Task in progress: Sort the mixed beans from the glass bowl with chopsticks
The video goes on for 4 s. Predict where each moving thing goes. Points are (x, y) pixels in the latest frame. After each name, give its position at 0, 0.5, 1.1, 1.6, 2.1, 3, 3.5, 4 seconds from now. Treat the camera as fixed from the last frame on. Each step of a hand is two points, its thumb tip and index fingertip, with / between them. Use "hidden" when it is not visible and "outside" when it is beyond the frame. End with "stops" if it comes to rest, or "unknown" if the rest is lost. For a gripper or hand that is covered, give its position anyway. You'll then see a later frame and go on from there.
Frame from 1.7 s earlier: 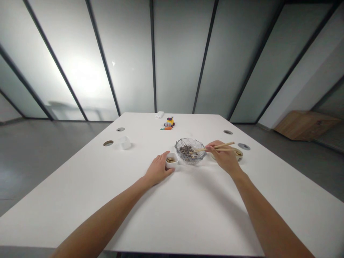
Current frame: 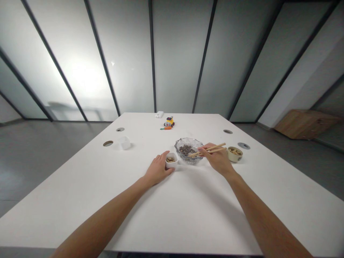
pair of wooden chopsticks: (207, 150) (211, 149) (219, 144) (209, 147) (211, 147) (209, 150) (217, 145) hidden
white square plastic cup with light beans: (171, 161) (171, 161) (171, 161) (171, 161) (171, 161) (171, 161) (172, 161) (195, 174)
left hand: (172, 169)/(170, 153) (172, 169)/(170, 153) (172, 169)/(170, 153) (172, 169)/(171, 153) (172, 169)/(170, 153) (173, 169)/(170, 153) (173, 170)/(171, 154) (196, 184)/(196, 165)
right hand: (198, 147)/(199, 152) (203, 143)/(203, 148) (210, 138)/(209, 143) (202, 143)/(202, 147) (205, 142)/(205, 147) (202, 147)/(203, 152) (210, 140)/(209, 144) unknown

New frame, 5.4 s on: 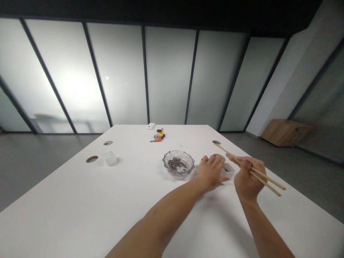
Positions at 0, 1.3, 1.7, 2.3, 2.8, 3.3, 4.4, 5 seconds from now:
pair of wooden chopsticks: (249, 168) (220, 167) (214, 164) (200, 165) (201, 165) (200, 167) (200, 169) (197, 168)
translucent white square plastic cup: (110, 158) hidden (118, 157) (160, 187) (159, 189) (159, 189) (165, 183) (165, 183)
left hand: (229, 178)/(223, 158) (122, 158)/(108, 145) (122, 160)/(116, 149) (165, 204)/(159, 172) (169, 161)/(165, 158) (150, 163)/(152, 164) (164, 192)/(163, 172) (163, 191)/(163, 172)
right hand: (247, 159)/(236, 159) (222, 162)/(213, 161) (210, 157)/(206, 160) (192, 161)/(193, 166) (195, 162)/(194, 166) (192, 164)/(193, 167) (191, 164)/(191, 171) (189, 164)/(190, 168)

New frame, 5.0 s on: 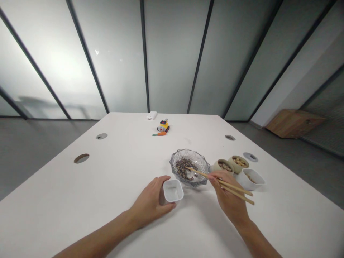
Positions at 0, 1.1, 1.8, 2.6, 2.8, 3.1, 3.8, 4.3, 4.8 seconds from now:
pair of wooden chopsticks: (220, 183) (224, 185) (223, 185) (226, 188) (236, 190) (224, 189) (223, 191) (233, 186) (224, 186)
right hand: (210, 176)/(208, 179) (212, 177)/(211, 179) (210, 179)/(209, 181) (212, 180)/(210, 183) (219, 177)/(215, 179) (207, 183)/(208, 184) (207, 184)/(206, 186) (217, 176)/(216, 180) (209, 180)/(211, 183)

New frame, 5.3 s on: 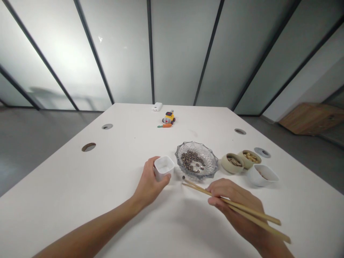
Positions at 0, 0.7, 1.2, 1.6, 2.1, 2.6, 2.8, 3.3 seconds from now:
pair of wooden chopsticks: (234, 205) (228, 202) (232, 205) (255, 202) (240, 181) (240, 181) stops
translucent white square plastic cup: (164, 168) (166, 169) (167, 169) (170, 171) (172, 174) stops
small dark brown bean: (184, 178) (184, 176) (180, 175) (176, 170) (170, 175) stops
left hand: (167, 174)/(161, 160) (169, 177)/(164, 161) (169, 176)/(164, 162) (171, 180)/(168, 164) (172, 184)/(169, 168) stops
right hand: (211, 198)/(212, 199) (205, 197)/(209, 197) (209, 196)/(210, 198) (226, 192)/(229, 196) (222, 172)/(224, 176) stops

